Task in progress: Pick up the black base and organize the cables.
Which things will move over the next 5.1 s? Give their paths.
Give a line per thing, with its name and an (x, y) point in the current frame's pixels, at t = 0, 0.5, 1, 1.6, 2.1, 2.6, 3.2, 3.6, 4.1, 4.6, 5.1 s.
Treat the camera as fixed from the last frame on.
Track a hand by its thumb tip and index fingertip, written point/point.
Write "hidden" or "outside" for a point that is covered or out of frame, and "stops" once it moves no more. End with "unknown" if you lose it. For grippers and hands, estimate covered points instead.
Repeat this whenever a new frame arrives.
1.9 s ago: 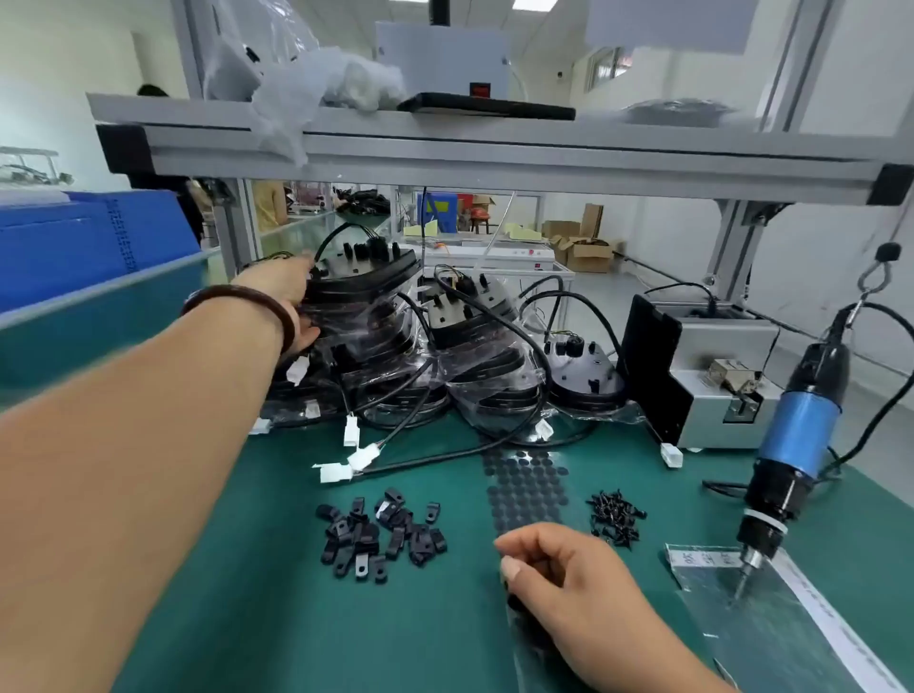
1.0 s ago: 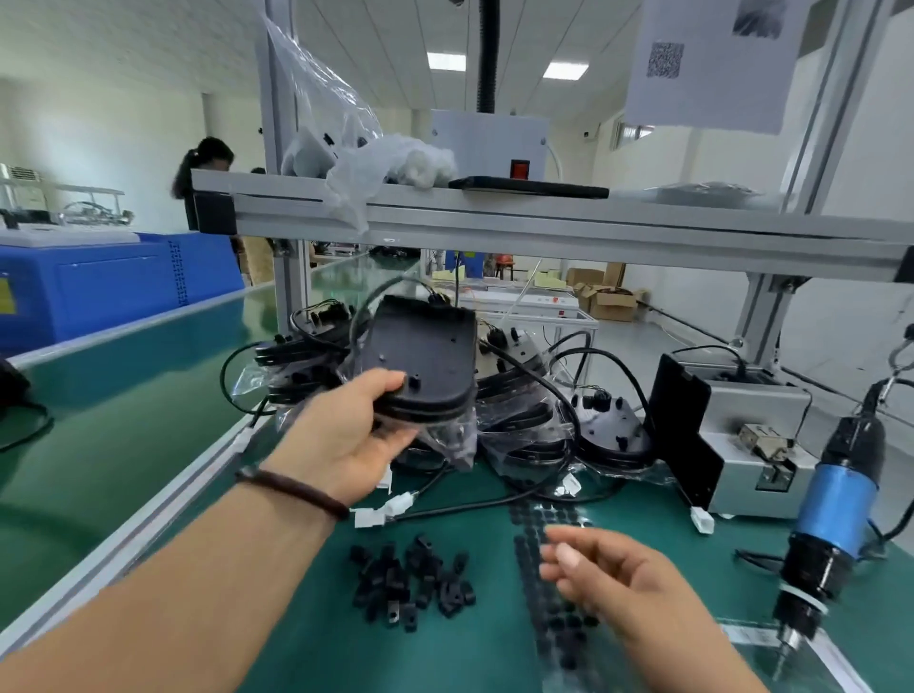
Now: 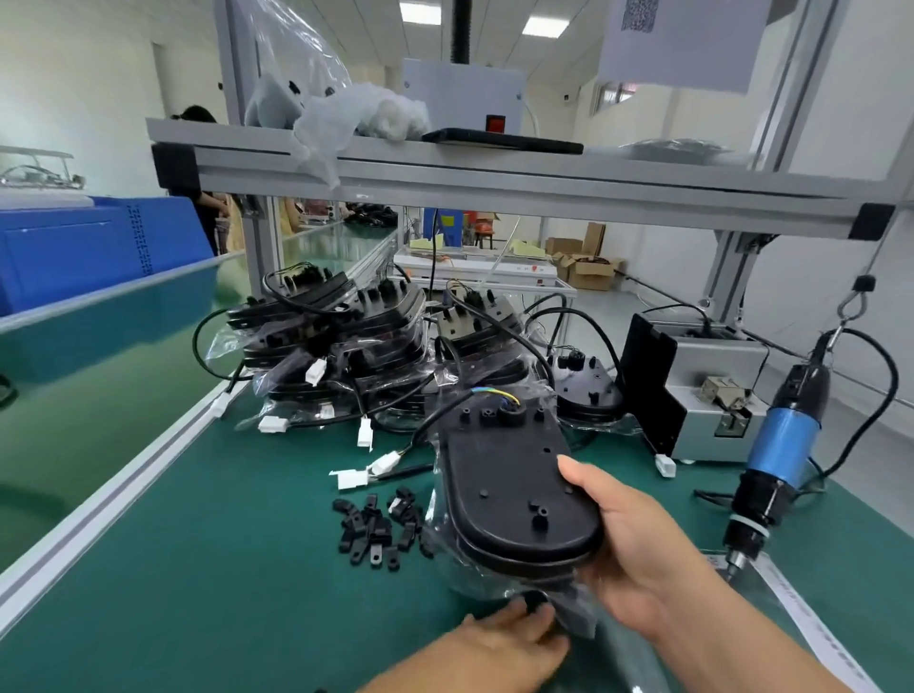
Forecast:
black oval base in clear plastic wrap: (511, 483) (508, 616) (478, 651) (482, 627) stops
black cable with white connector: (433, 414) (404, 472) (412, 416) (449, 383) (415, 343) (523, 294) (419, 279) (444, 306) (465, 306) (458, 393) (459, 304)
left hand: (465, 644)/(463, 544) (401, 453)/(417, 469) (419, 375)/(435, 378) (438, 408)/(458, 372) (350, 320)/(356, 277) (519, 297)/(534, 316) (396, 255)/(396, 310) (434, 292)/(414, 332) (461, 293)/(443, 332) (381, 453)/(391, 460) (499, 379)/(524, 348)
right hand: (550, 463)/(523, 477) (540, 586)/(510, 598) (516, 583)/(598, 636) (470, 343)/(484, 350) (541, 319)/(520, 340) (589, 273)/(590, 284) (631, 301)/(626, 308) (670, 303)/(672, 308) (698, 318)/(708, 323) (697, 375)/(684, 368) (661, 414)/(651, 408)

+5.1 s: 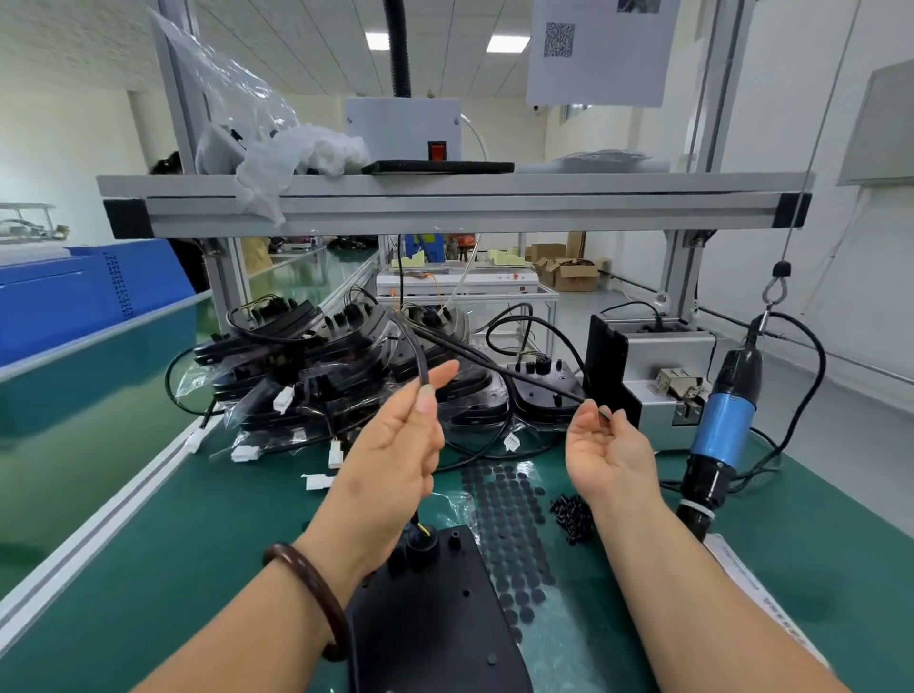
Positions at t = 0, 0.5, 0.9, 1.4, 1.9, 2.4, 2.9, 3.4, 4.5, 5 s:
black cable with white connector: (403, 323) (373, 346) (408, 378) (381, 389) (396, 377) (395, 387) (390, 420) (351, 412) (451, 349) (464, 351)
left hand: (430, 391)/(456, 360) (406, 409)/(437, 389) (455, 474)/(448, 484) (441, 547)/(446, 543) (450, 529)/(445, 535) (447, 535)/(445, 532) (381, 399)/(411, 403) (339, 346)/(306, 298) (444, 343)/(463, 334) (460, 346)/(473, 340)
right hand: (613, 409)/(601, 404) (596, 404)/(574, 399) (398, 433)/(404, 436) (400, 479)/(406, 488) (417, 480)/(417, 491) (415, 486)/(433, 501) (581, 466)/(582, 475) (549, 392)/(558, 402) (553, 321)/(551, 332) (565, 340)/(559, 345)

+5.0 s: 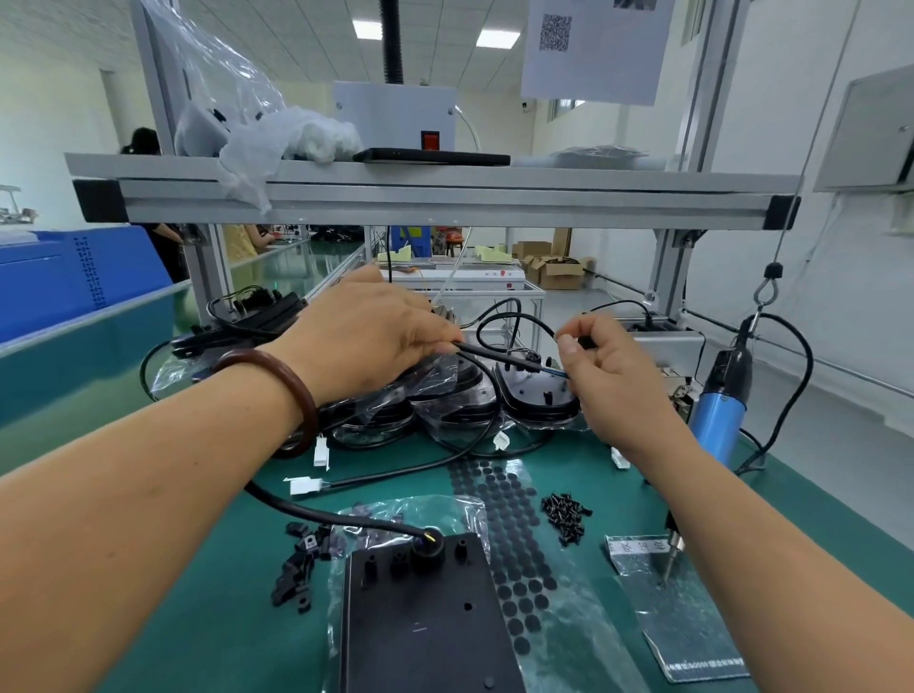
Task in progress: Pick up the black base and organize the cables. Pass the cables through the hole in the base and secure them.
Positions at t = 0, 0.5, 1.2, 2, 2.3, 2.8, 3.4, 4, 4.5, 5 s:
black cable with white connector: (460, 347) (360, 435) (306, 495) (283, 508) (296, 500) (325, 485) (331, 484) (327, 493) (301, 507) (335, 498)
small black cable clamp: hidden hidden hidden hidden (397, 510) (390, 516) (393, 522) (393, 558) (393, 560) (397, 571)
left hand: (457, 341)/(468, 336) (416, 532)/(441, 496) (408, 560)/(424, 543) (394, 555)/(393, 533) (386, 523)/(393, 534) (386, 530)/(391, 527) (389, 528)/(396, 526) (382, 561)/(378, 543) (384, 555)/(391, 534) (383, 564)/(410, 548)
right hand: (562, 338)/(556, 342) (508, 410)/(511, 420) (417, 491)/(443, 518) (392, 473)/(406, 496) (387, 494)/(394, 504) (384, 504)/(384, 513) (380, 516)/(382, 513) (388, 535)/(392, 539) (387, 549)/(383, 550) (547, 449)/(556, 470)

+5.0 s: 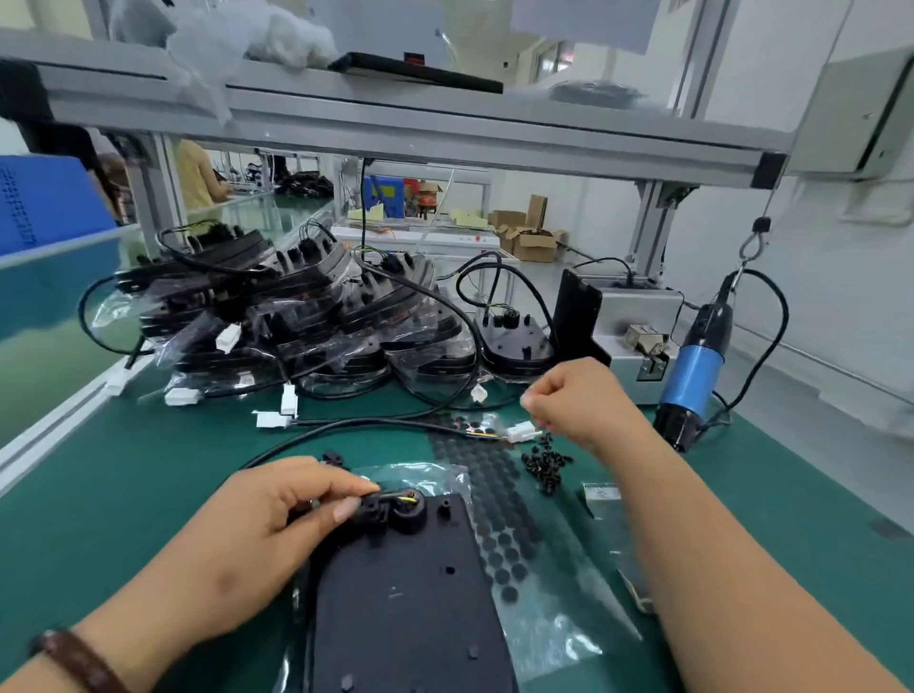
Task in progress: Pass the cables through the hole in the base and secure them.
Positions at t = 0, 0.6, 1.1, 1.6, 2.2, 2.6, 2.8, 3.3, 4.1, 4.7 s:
black cable with white connector: (307, 436) (271, 447) (261, 452) (265, 449) (272, 448) (274, 451) (282, 446) (272, 449) (277, 451) (290, 447)
left hand: (359, 505)/(389, 487) (369, 526)/(387, 494) (379, 528)/(387, 477) (382, 529)/(375, 492) (347, 501)/(364, 481) (353, 492)/(370, 486) (353, 494)/(370, 489) (385, 527)/(391, 476) (379, 536)/(391, 488) (362, 497)/(388, 501)
right hand: (529, 397)/(537, 418) (559, 429)/(566, 434) (366, 479)/(366, 490) (368, 499)/(362, 504) (375, 488)/(375, 492) (378, 505)/(378, 508) (374, 509)/(380, 518) (387, 511)/(378, 513) (392, 510)/(365, 504) (365, 493)/(365, 498)

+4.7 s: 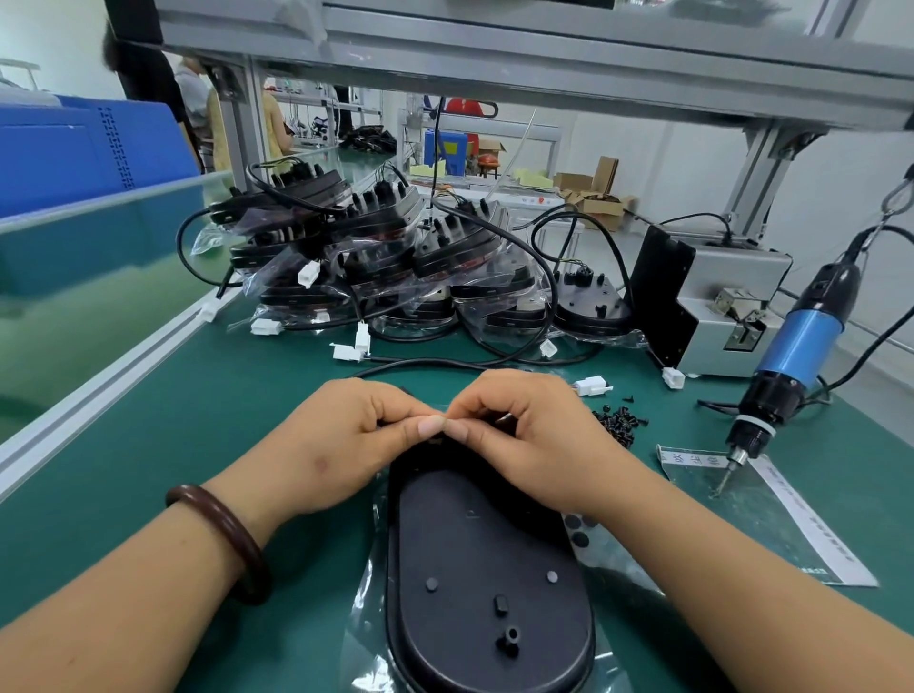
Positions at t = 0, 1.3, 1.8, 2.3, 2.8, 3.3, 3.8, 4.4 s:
black cable with white connector: (378, 370) (401, 372) (410, 376) (405, 374) (405, 376) (361, 379) (380, 376) (435, 364)
left hand: (445, 425)/(469, 433) (441, 427)/(445, 426) (440, 427)/(441, 428) (441, 431)/(443, 436) (437, 436)/(440, 436) (460, 467)/(458, 418) (457, 458)/(465, 423) (454, 428)/(466, 428)
right hand: (444, 425)/(444, 429) (465, 442)/(454, 446) (458, 437)/(455, 441) (461, 438)/(455, 442) (469, 440)/(477, 453) (471, 438)/(480, 455) (475, 446)/(469, 446) (464, 438)/(472, 444)

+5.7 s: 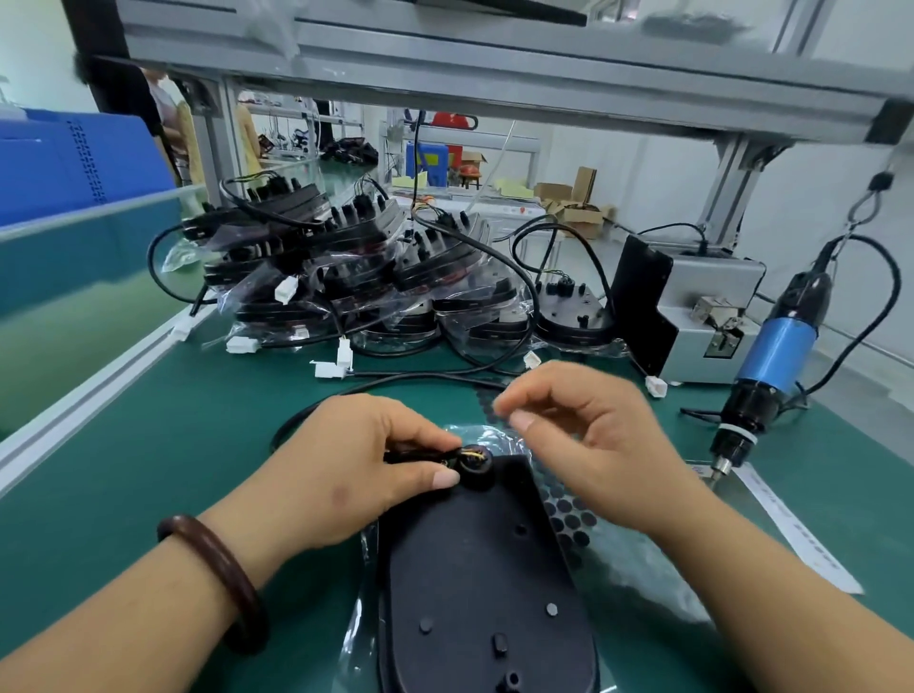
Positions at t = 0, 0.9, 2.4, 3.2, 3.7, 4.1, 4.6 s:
black cable with white connector: (364, 387) (376, 377) (422, 389) (392, 389) (294, 418) (389, 385) (388, 385)
left hand: (459, 475)/(471, 440) (440, 446)/(449, 431) (436, 457)/(432, 460) (464, 483)/(453, 456) (462, 480)/(455, 462) stops
right hand: (516, 413)/(496, 409) (446, 448)/(440, 448) (448, 469)/(452, 476) (469, 477)/(472, 488) (469, 476)/(466, 485) (549, 376)/(528, 367) (744, 327)/(736, 376)

